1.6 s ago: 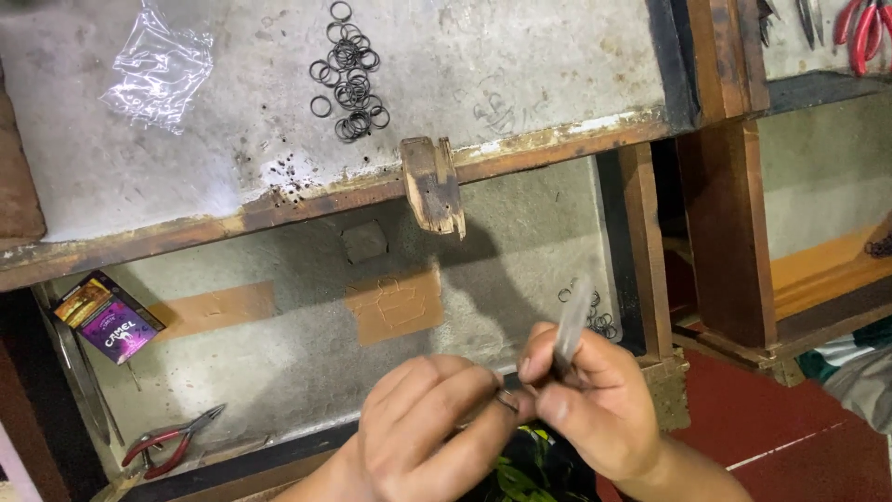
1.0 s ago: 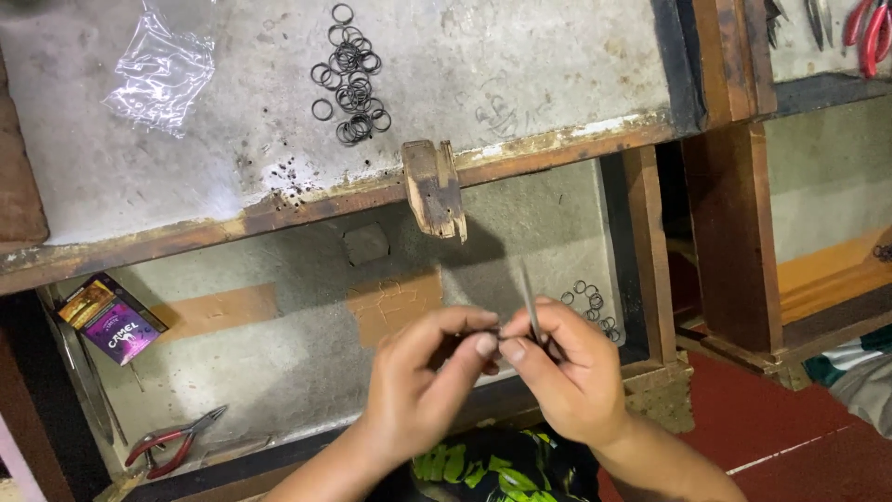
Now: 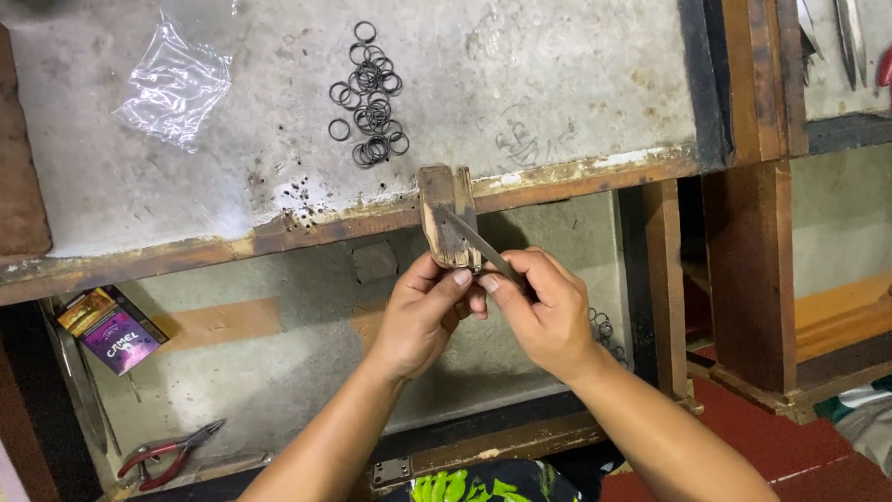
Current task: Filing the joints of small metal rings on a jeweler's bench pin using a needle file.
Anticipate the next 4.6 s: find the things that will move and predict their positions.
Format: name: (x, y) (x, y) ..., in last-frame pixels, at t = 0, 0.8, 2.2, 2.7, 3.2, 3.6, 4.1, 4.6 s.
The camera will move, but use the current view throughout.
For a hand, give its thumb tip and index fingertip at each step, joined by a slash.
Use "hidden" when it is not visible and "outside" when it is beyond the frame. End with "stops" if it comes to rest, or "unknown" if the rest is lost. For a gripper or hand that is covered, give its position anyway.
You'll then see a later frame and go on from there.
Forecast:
gray metal hand file: (488, 252) (464, 259) (518, 258) (481, 263) (466, 263) (503, 265) (490, 265) (471, 263)
right hand: (491, 272)/(492, 265) (500, 255)/(491, 265) (544, 257)/(539, 268) (510, 261)/(510, 268) (501, 259)/(498, 269) (534, 263)/(531, 272) (519, 266)/(517, 270) (501, 260)/(498, 267)

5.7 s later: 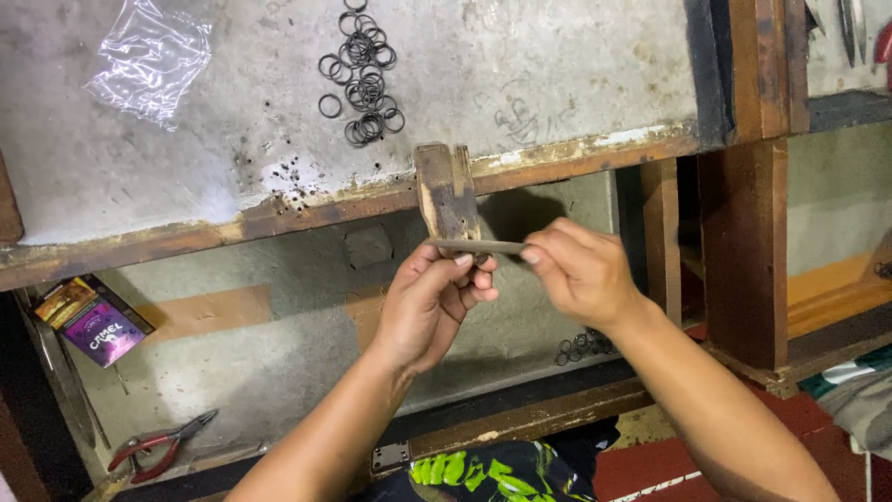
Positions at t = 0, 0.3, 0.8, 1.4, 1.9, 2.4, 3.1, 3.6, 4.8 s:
gray metal hand file: (500, 247) (489, 245) (546, 248) (516, 288) (507, 286) (517, 248) (510, 255) (514, 292) (516, 294)
small dark metal ring: (478, 259) (480, 257) (479, 259) (488, 316) (498, 322) (499, 308) (478, 261) (473, 256) (473, 253)
left hand: (465, 261)/(474, 253) (466, 261)/(473, 252) (465, 263)/(472, 258) (486, 310)/(498, 309) (493, 322)/(493, 337) (501, 320)/(491, 314) (477, 271)/(471, 274) (473, 271)/(464, 270) (473, 263)/(463, 277)
right hand: (528, 249)/(521, 254) (517, 247)/(509, 252) (564, 250)/(550, 256) (500, 314)/(495, 304) (504, 317)/(502, 327) (502, 303)/(495, 308) (534, 300)/(520, 260) (536, 338)/(530, 303) (541, 343)/(537, 311)

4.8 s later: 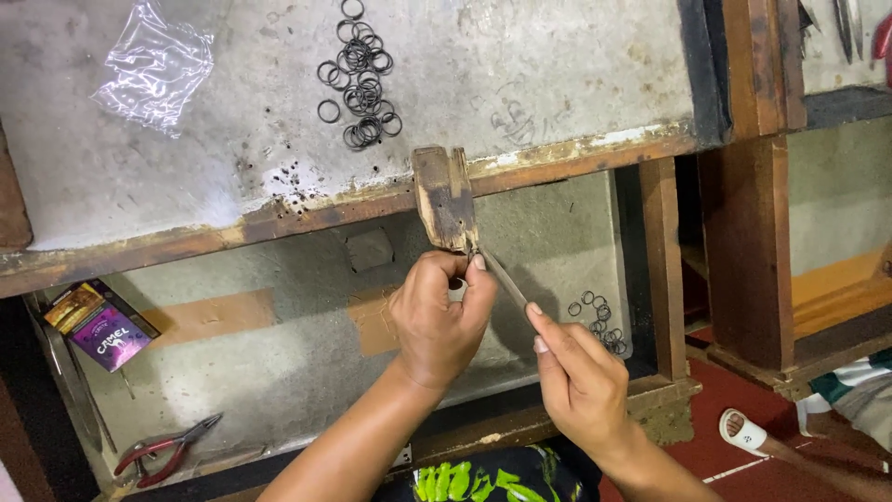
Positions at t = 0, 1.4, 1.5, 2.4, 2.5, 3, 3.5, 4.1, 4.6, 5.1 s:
gray metal hand file: (516, 293) (502, 268) (489, 254) (514, 285) (507, 277) (498, 263) (512, 246) (519, 278) (506, 279) (497, 264)
right hand: (541, 341)/(537, 309) (535, 308)/(519, 280) (531, 296)/(509, 267) (538, 325)/(530, 294) (534, 315)/(522, 288) (526, 306)/(509, 275) (534, 291)/(521, 254) (534, 326)/(537, 288) (534, 316)/(519, 290) (528, 304)/(508, 278)

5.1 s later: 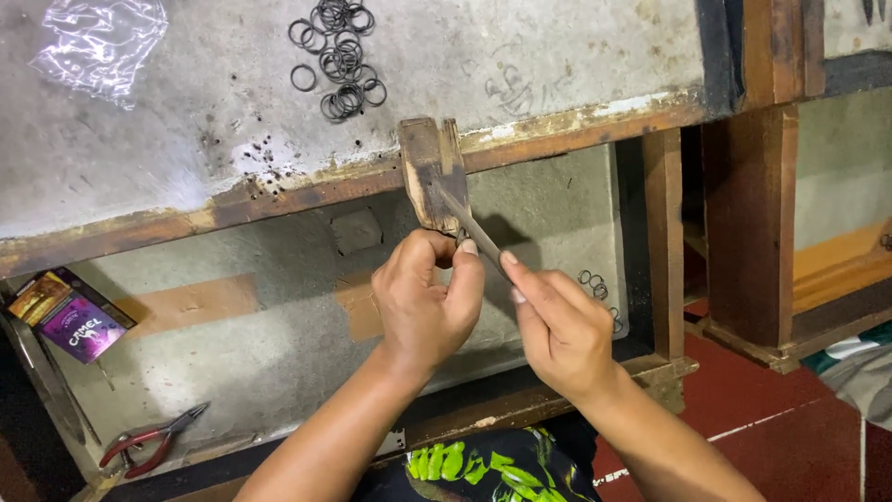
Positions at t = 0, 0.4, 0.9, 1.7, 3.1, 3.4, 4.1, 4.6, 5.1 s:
gray metal hand file: (491, 248) (472, 213) (478, 229) (551, 279) (521, 249) (518, 247) (510, 259) (483, 225) (518, 256)
small dark metal ring: (461, 236) (461, 234) (463, 234) (522, 349) (459, 250) stops
left hand: (458, 248)/(458, 262) (459, 247)/(458, 261) (460, 248)/(458, 260) (516, 359)/(511, 362) (466, 258)/(472, 267) (468, 251)/(474, 258) (467, 256)/(472, 259) (468, 244)/(471, 249) (466, 245)/(471, 251)
right hand: (523, 289)/(502, 263) (510, 262)/(486, 233) (515, 272)/(490, 241) (532, 353)/(515, 341) (536, 304)/(532, 250) (533, 301)/(531, 250) (522, 305)/(522, 255) (515, 273)/(500, 226) (560, 292)/(535, 267)

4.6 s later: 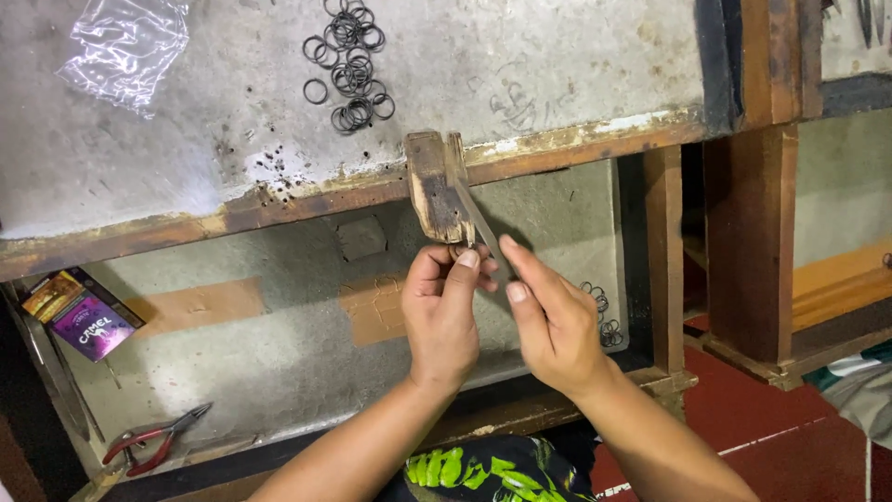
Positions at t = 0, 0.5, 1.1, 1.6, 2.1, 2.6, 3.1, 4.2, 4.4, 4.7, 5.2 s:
gray metal hand file: (486, 234) (521, 265) (534, 257) (539, 255) (523, 245) (486, 245) (513, 244) (585, 331) (604, 363) (601, 384) (577, 378)
small dark metal ring: (461, 251) (464, 252) (463, 250) (462, 251) (461, 252) (462, 256) (463, 254) (533, 394) (538, 424) (540, 454) (540, 469)
left hand: (472, 252)/(474, 258) (469, 253)/(474, 259) (470, 253)/(472, 263) (469, 252)/(471, 262) (467, 254)/(469, 261) (465, 254)/(464, 262) (468, 255)/(466, 266) (524, 410)/(524, 398) (516, 436)/(526, 429) (542, 477)/(528, 457) (542, 487)/(525, 501)
right hand: (516, 282)/(502, 236) (560, 301)/(537, 277) (574, 269)/(551, 255) (578, 258)/(552, 251) (577, 246)/(542, 236) (542, 240)/(505, 236) (568, 238)/(535, 236) (547, 393)/(538, 380) (554, 425)/(541, 412) (558, 444)/(539, 431) (554, 439)/(544, 445)

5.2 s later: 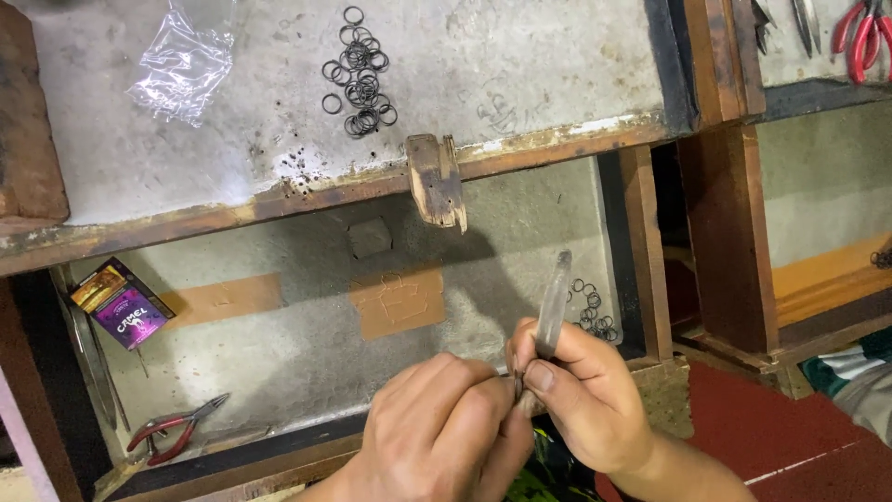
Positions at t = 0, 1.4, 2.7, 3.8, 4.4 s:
gray metal hand file: (551, 318) (568, 324) (503, 266) (474, 228) (497, 256)
small dark metal ring: (517, 386) (517, 399) (474, 306) (464, 243) (465, 241)
left hand: (515, 388)/(502, 404) (508, 401)/(501, 402) (474, 322)/(458, 322) (463, 248)/(467, 252) (462, 246)/(467, 250)
right hand: (531, 366)/(525, 381) (542, 376)/(513, 386) (520, 316)/(490, 298) (508, 269)/(488, 236) (530, 298)/(510, 266)

